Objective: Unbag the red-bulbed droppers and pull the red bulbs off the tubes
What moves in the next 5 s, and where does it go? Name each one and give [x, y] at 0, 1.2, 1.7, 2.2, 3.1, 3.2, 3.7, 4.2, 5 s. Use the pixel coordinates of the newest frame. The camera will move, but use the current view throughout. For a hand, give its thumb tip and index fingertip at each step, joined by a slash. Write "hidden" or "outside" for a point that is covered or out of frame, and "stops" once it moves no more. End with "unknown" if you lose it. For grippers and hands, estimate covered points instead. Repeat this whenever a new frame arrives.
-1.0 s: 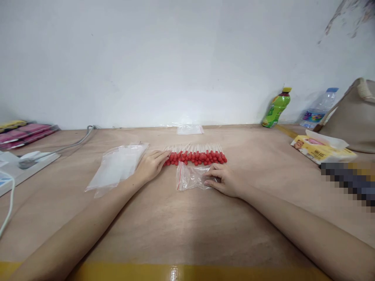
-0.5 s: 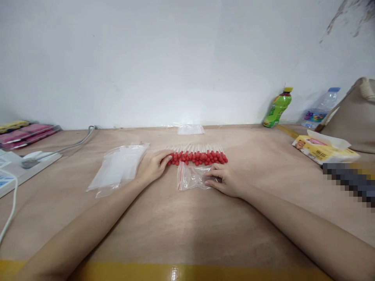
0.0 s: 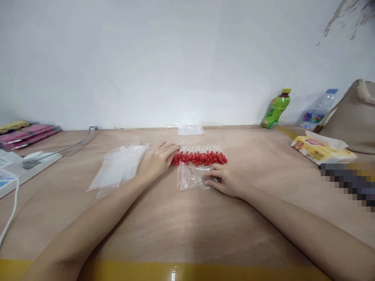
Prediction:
clear zip bag with red seal: [195, 177] [194, 191] [164, 170] [117, 168] stops
red dropper bulb: hidden hidden hidden hidden [178, 149] [177, 148] [183, 174] [188, 176] hidden
clear dropper tube: hidden hidden hidden hidden hidden [184, 140] [193, 174] [193, 175] [194, 177]
left hand: [176, 152]/[182, 149] [181, 181]/[178, 173] [146, 163]/[141, 166] [122, 162]/[115, 157] [181, 151]/[179, 152] [179, 152]/[178, 153] [180, 177]/[178, 177] [191, 180]/[193, 173] [192, 179]/[195, 178]
right hand: [206, 183]/[203, 178] [211, 202]/[201, 185] [210, 192]/[201, 180] [209, 194]/[201, 182] [209, 194]/[202, 182] [210, 190]/[203, 179] [199, 180]/[195, 170] [195, 179]/[193, 177] [198, 179]/[194, 182]

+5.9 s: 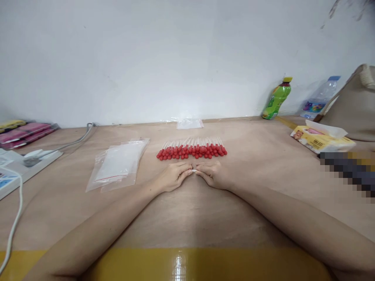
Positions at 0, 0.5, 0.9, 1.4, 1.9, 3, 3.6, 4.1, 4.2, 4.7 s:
red dropper bulb: hidden [189, 169] [191, 170] [190, 171] [189, 172] [149, 151] [151, 158] [150, 158] stops
clear dropper tube: [195, 171] [193, 170] [194, 170] [194, 170] [195, 172] [197, 161] [191, 166] stops
red dropper bulb: hidden hidden hidden hidden hidden hidden hidden hidden [158, 149] [189, 171]
clear dropper tube: hidden hidden hidden hidden hidden hidden hidden hidden [165, 142] [200, 169]
left hand: [191, 172]/[194, 174] [190, 172]/[194, 170] [191, 172]/[193, 168] [190, 172]/[194, 172] [190, 175]/[193, 171] [148, 154]/[149, 146] [155, 159]/[152, 152] [159, 152]/[158, 153] [157, 150]/[156, 151] [185, 173]/[187, 169]
right hand: [198, 172]/[197, 177] [196, 172]/[192, 172] [195, 171]/[194, 175] [197, 172]/[194, 173] [201, 172]/[195, 171] [202, 164]/[198, 163] [186, 176]/[188, 168] [200, 171]/[201, 167] [201, 169]/[201, 166] [202, 171]/[198, 157]

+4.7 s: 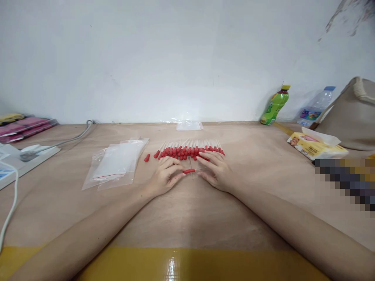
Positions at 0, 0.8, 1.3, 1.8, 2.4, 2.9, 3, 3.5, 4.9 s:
red dropper bulb: [188, 172] hidden hidden hidden [190, 175] [189, 177] [189, 178] [158, 149] hidden
clear dropper tube: [199, 170] [196, 172] [195, 173] [195, 173] [195, 174] [194, 176] [195, 177] [201, 161] [194, 166]
left hand: [184, 174]/[186, 170] [193, 174]/[196, 169] [192, 176]/[196, 172] [193, 175]/[195, 170] [191, 177]/[194, 177] [190, 179]/[194, 177] [190, 180]/[194, 179] [158, 152]/[160, 150] [157, 152]/[153, 153]
right hand: [200, 173]/[197, 159] [197, 175]/[194, 172] [199, 175]/[195, 173] [196, 174]/[192, 171] [198, 177]/[196, 178] [200, 177]/[196, 177] [200, 178]/[195, 177] [206, 168]/[201, 162] [198, 160]/[207, 163]

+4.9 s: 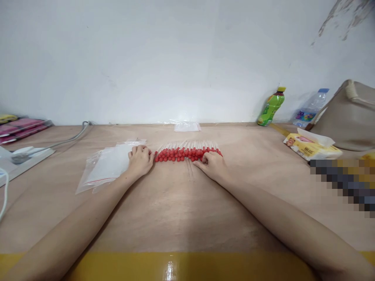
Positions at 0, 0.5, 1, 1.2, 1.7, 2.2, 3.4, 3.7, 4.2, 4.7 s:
red dropper bulb: hidden hidden [180, 168] [187, 172] [189, 174] [191, 177] [189, 177] [188, 178] [151, 147] hidden
clear dropper tube: hidden hidden [191, 168] [197, 172] [195, 174] [195, 177] [193, 177] [193, 179] [198, 163] [195, 166]
left hand: [154, 153]/[150, 155] [160, 155]/[159, 155] [177, 170]/[177, 170] [183, 174]/[183, 174] [193, 178]/[197, 171] [190, 180]/[195, 176] [189, 180]/[192, 176] [187, 180]/[191, 178] [151, 151]/[155, 147] [145, 151]/[143, 147]
right hand: [196, 162]/[204, 164] [194, 158]/[204, 161] [203, 174]/[202, 160] [199, 175]/[197, 168] [198, 177]/[194, 174] [199, 180]/[194, 179] [199, 179]/[195, 181] [200, 180]/[195, 180] [203, 169]/[197, 164] [197, 167]/[195, 167]

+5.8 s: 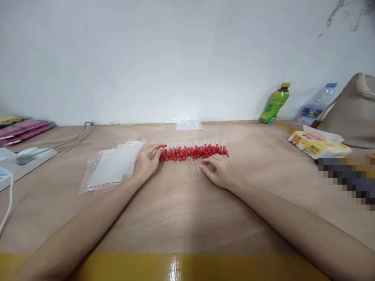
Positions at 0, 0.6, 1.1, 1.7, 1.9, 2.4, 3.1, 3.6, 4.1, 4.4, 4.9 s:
red dropper bulb: [163, 146] [186, 168] [191, 174] [191, 175] [191, 175] [191, 176] [187, 180] [148, 148] hidden hidden hidden
clear dropper tube: [172, 144] [197, 169] [195, 175] [195, 174] [195, 175] [196, 176] [193, 180] [199, 159] [197, 166] [197, 168] hidden
left hand: [162, 149]/[164, 146] [181, 169]/[187, 166] [191, 176]/[193, 170] [192, 176]/[195, 170] [192, 177]/[196, 172] [190, 178]/[195, 177] [187, 182]/[191, 180] [147, 150]/[150, 146] [154, 154]/[153, 153] [161, 153]/[162, 151] [159, 151]/[161, 148]
right hand: [202, 166]/[203, 164] [202, 174]/[199, 170] [199, 176]/[198, 175] [197, 177]/[191, 171] [196, 177]/[191, 175] [198, 179]/[194, 179] [200, 182]/[195, 181] [206, 164]/[201, 159] [202, 166]/[199, 168] [200, 165]/[198, 168] [192, 173]/[195, 168]

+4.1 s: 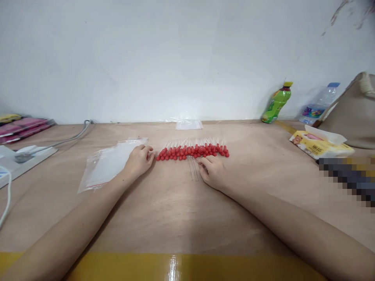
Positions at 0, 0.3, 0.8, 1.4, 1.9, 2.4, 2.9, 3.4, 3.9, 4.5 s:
red dropper bulb: hidden hidden [159, 147] [190, 169] [190, 172] [190, 175] stops
clear dropper tube: hidden hidden [167, 142] [198, 169] [194, 172] [194, 174] stops
left hand: [153, 153]/[153, 151] [161, 152]/[162, 150] [159, 150]/[161, 146] [181, 173]/[187, 171] [190, 174]/[194, 169] [190, 178]/[194, 174] [190, 178]/[194, 177] [189, 178]/[194, 176] [191, 178]/[195, 173] [190, 177]/[194, 175]
right hand: [203, 165]/[199, 167] [200, 164]/[198, 168] [192, 173]/[195, 168] [199, 172]/[197, 167] [196, 174]/[193, 171] [196, 177]/[192, 177] [197, 179]/[194, 180] stops

